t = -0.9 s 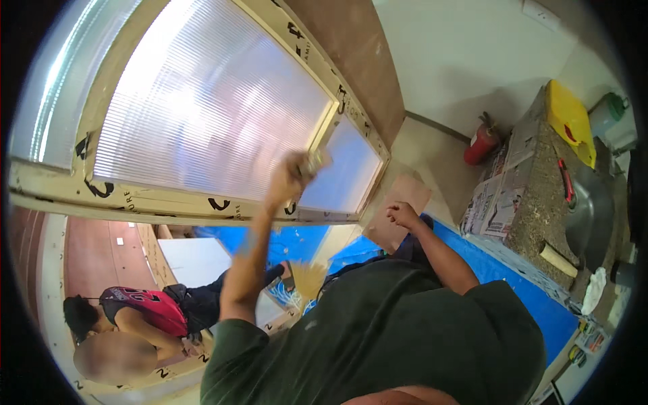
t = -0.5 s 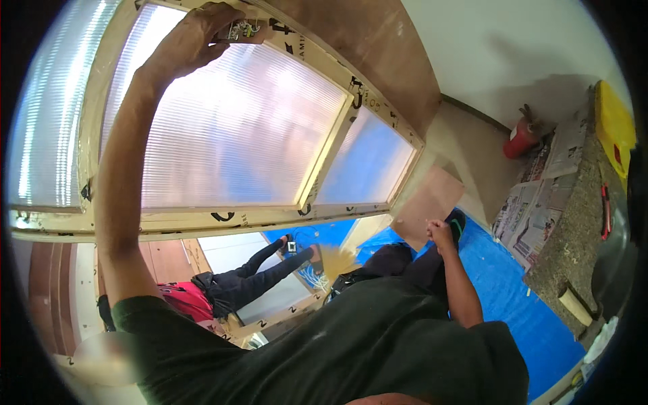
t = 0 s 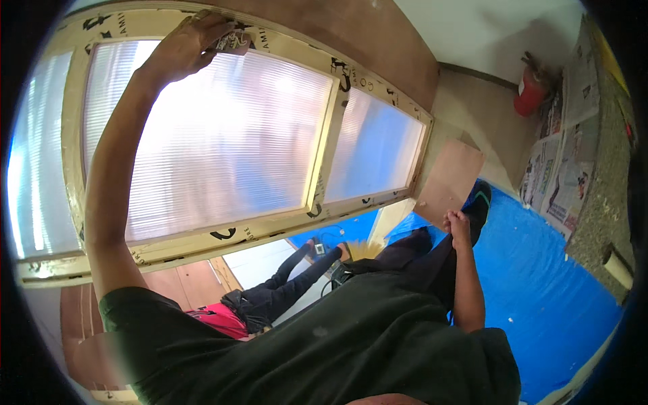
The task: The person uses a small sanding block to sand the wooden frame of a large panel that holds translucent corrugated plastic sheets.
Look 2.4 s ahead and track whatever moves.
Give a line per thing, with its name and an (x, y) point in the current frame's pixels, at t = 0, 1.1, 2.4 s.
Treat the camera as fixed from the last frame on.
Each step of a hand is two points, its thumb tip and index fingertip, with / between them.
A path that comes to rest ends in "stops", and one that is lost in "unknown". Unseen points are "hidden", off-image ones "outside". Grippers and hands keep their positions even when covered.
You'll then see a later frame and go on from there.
small sanding block: (233, 43) (314, 67) (280, 59)
left hand: (210, 50)/(232, 21) (300, 71)/(319, 59) (263, 69)/(279, 49)
right hand: (449, 213)/(446, 213) (465, 220)/(463, 219) (473, 227)/(472, 226)

